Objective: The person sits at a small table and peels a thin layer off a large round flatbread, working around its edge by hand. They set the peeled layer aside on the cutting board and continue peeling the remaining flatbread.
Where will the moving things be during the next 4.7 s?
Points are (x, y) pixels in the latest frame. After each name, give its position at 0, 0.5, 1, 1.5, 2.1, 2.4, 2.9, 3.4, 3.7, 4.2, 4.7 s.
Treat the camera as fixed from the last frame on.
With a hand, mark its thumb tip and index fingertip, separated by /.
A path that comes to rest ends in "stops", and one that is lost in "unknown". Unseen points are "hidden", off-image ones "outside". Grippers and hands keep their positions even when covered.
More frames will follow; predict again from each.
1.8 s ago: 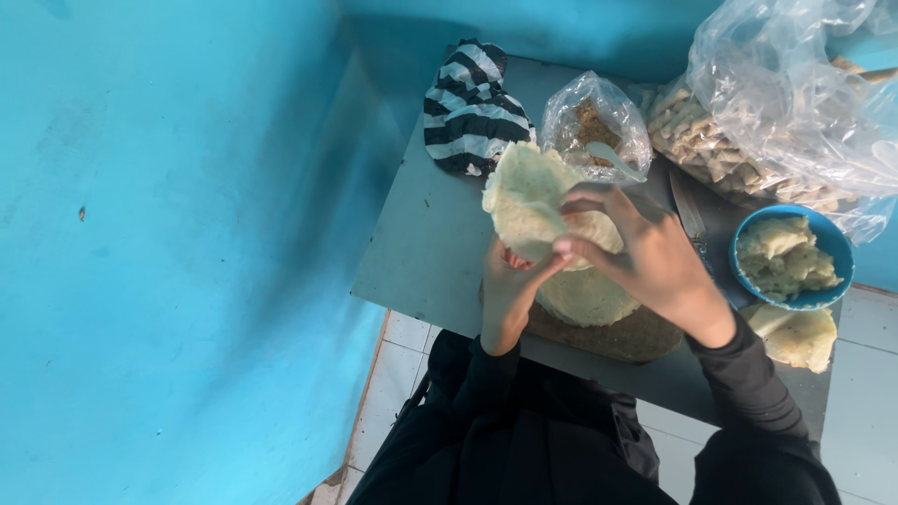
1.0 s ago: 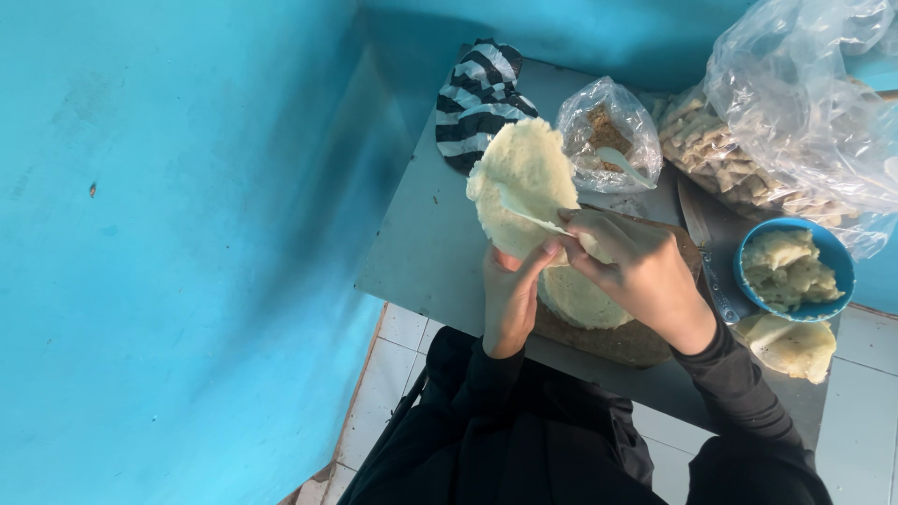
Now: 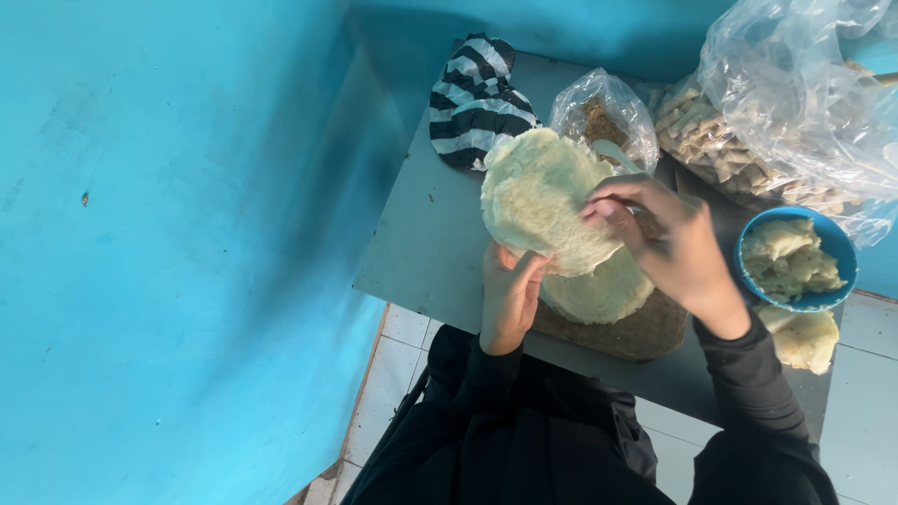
round stack of thin flatbread sheets: (549, 199) (528, 197) (546, 190) (547, 211) (556, 213) (570, 213) (564, 211) (551, 215) (551, 217) (553, 222) (551, 214)
left hand: (543, 253)/(529, 214) (550, 250)/(519, 207) (570, 259)/(535, 208) (501, 241)/(520, 215) (529, 242)/(535, 229) (562, 245)/(561, 230) (557, 242)/(558, 226) (535, 232)/(537, 218) (515, 224)/(517, 214) (515, 223)/(527, 199) (534, 230)/(529, 191)
right hand: (598, 212)/(593, 195) (581, 253)/(573, 211) (553, 240)/(557, 220) (576, 261)/(574, 237) (557, 256)/(576, 228) (557, 240)/(595, 234) (568, 232)/(588, 229) (555, 227)/(576, 222) (561, 217)/(582, 213) (553, 233)/(572, 218) (557, 229)/(553, 207)

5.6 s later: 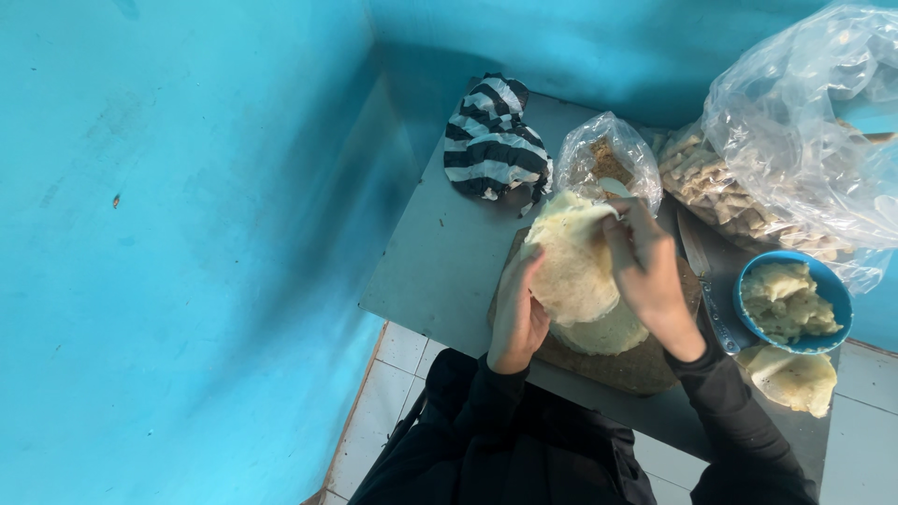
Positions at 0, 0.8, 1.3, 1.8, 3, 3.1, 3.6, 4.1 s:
round stack of thin flatbread sheets: (572, 261) (583, 284) (585, 281) (581, 273) (493, 236) (502, 241) (540, 247) (564, 247)
thin pale flatbread sheet: hidden hidden (617, 237) (654, 214) (597, 307) (597, 300) (614, 349) (614, 349)
left hand: (534, 257)/(549, 240) (558, 278)/(565, 252) (570, 269)/(576, 246) (551, 260)/(561, 241) (459, 244)/(457, 225) (468, 244)/(467, 222) (504, 247)/(505, 228) (522, 251)/(528, 230)
right hand: (611, 226)/(602, 217) (585, 243)/(597, 231) (600, 235)/(614, 221) (680, 182)/(700, 180) (591, 261)/(604, 252) (594, 262)/(605, 253) (639, 276)/(654, 246) (626, 318)/(639, 308)

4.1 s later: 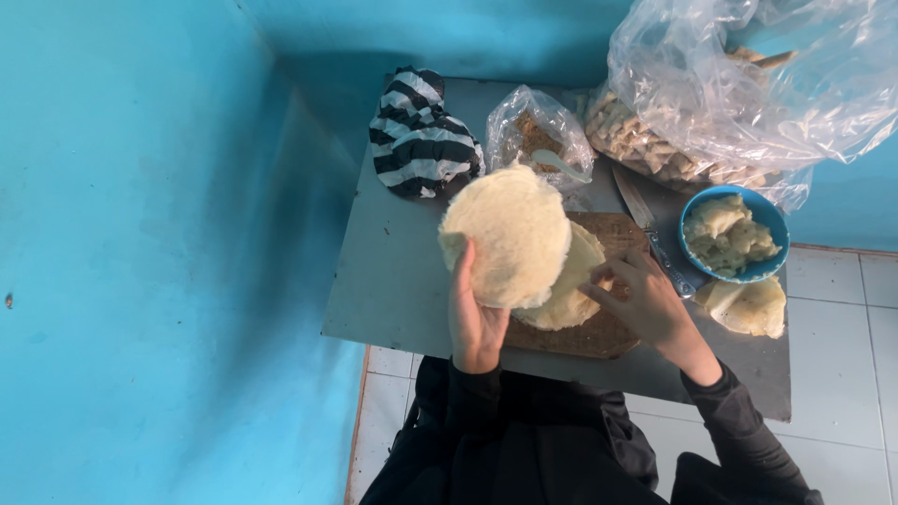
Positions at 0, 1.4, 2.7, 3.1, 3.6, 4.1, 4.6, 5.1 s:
round stack of thin flatbread sheets: (507, 237) (547, 259) (536, 247) (518, 249) (535, 247) (538, 261) (523, 266) (565, 274)
left hand: (465, 251)/(470, 226) (505, 268)/(513, 249) (505, 286)/(512, 251) (479, 274)/(502, 238) (522, 281)/(539, 245) (502, 279)/(522, 248) (478, 295)/(494, 253) (530, 282)/(539, 252)
right hand: (583, 292)/(594, 278) (569, 215)/(600, 181) (531, 288)/(533, 270) (542, 253)/(548, 240) (535, 262)/(556, 232) (541, 265)/(550, 255) (571, 221)/(573, 220) (570, 254)/(568, 241)

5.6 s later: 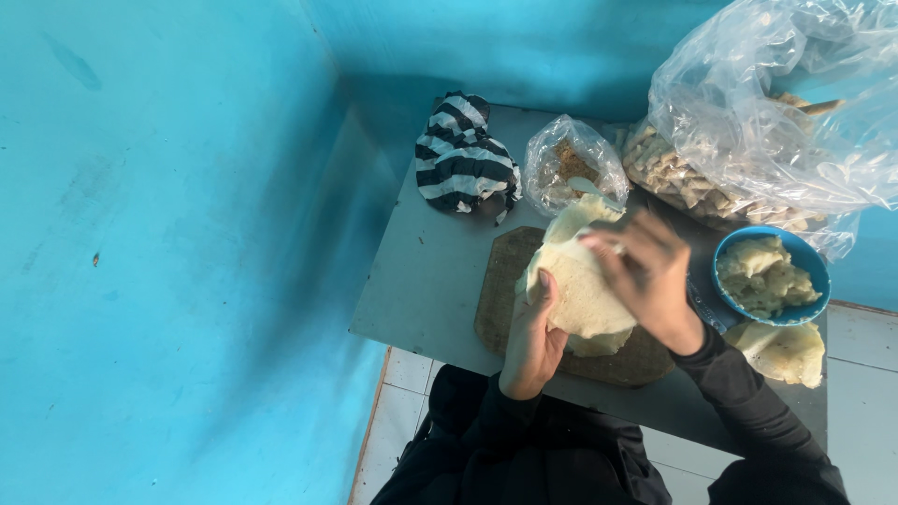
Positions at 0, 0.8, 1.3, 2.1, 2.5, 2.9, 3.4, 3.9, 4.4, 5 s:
round stack of thin flatbread sheets: (584, 278) (606, 290) (612, 296) (471, 272) (476, 285) (488, 286) (545, 278) (580, 270) (554, 263) (553, 265)
thin pale flatbread sheet: (592, 244) (635, 243) (684, 231) (688, 295) (581, 340) (586, 332) (572, 358) stops
left hand: (539, 275)/(567, 254) (568, 284)/(568, 254) (570, 299)/(565, 259) (429, 283)/(434, 259) (427, 294)/(432, 267) (441, 296)/(446, 268) (502, 292)/(501, 264) (514, 281)/(558, 259) (502, 284)/(555, 271) (505, 284)/(552, 262)
right hand: (592, 241)/(589, 233) (644, 203)/(657, 195) (702, 166)/(717, 162) (669, 223)/(675, 214) (574, 277)/(574, 266) (591, 273)/(595, 263) (615, 249)/(586, 254) (594, 233)/(609, 199) (532, 315)/(548, 290) (541, 312)/(540, 292)

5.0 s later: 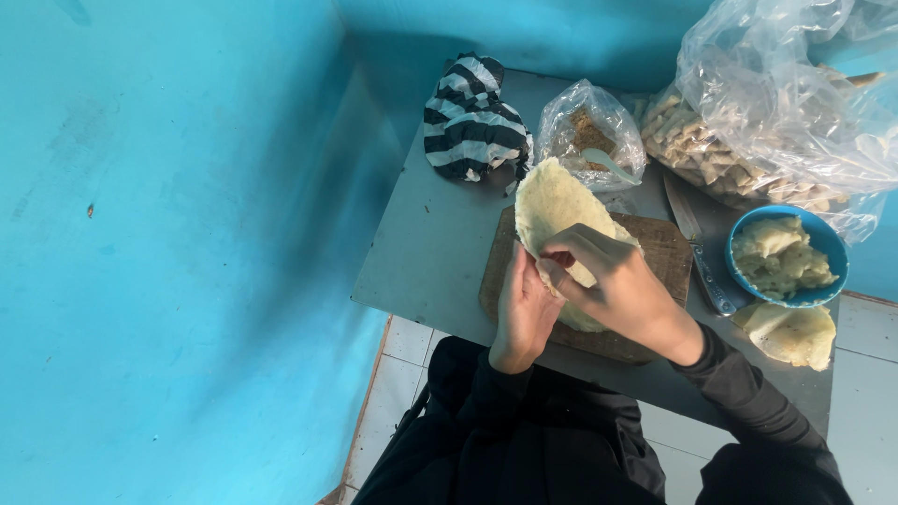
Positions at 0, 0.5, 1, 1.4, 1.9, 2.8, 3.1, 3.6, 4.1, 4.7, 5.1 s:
left hand: (513, 247)/(563, 226) (515, 247)/(558, 230) (527, 251)/(556, 229) (522, 247)/(548, 228) (518, 253)/(554, 237) (533, 257)/(574, 243) (524, 259)/(566, 238) (525, 264)/(557, 254) (524, 261)/(563, 238) (518, 261)/(549, 242) (533, 251)/(545, 230)
right hand: (550, 274)/(551, 253) (542, 287)/(537, 251) (557, 272)/(538, 247) (566, 247)/(562, 230) (542, 276)/(547, 251) (549, 269)/(551, 251) (546, 272)/(550, 252) (545, 275)/(547, 258) (551, 263)/(554, 243) (542, 259)/(553, 240) (537, 262)/(538, 235)

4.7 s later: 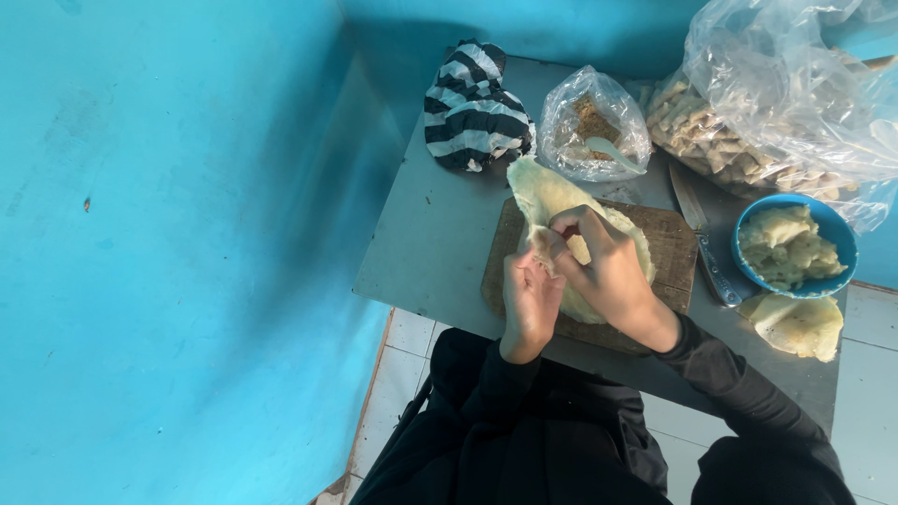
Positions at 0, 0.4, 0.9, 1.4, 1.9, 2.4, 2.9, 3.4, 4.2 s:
round stack of thin flatbread sheets: (557, 213) (571, 212) (577, 215) (572, 212) (560, 217) (563, 219) (567, 216) (567, 224) (555, 222)
left hand: (524, 250)/(556, 230) (541, 239)/(553, 218) (530, 237)/(561, 219) (529, 242)/(559, 223) (516, 235)/(532, 222) (518, 235)/(529, 224) (547, 244)/(547, 244) (545, 228)/(539, 209) (535, 221)/(548, 210)
right hand: (550, 247)/(562, 227) (546, 251)/(546, 223) (564, 238)/(568, 220) (561, 239)/(566, 225) (557, 255)/(562, 235) (553, 248)/(561, 242) (554, 234)/(573, 214) (562, 240)/(562, 220) (557, 223)/(566, 207)

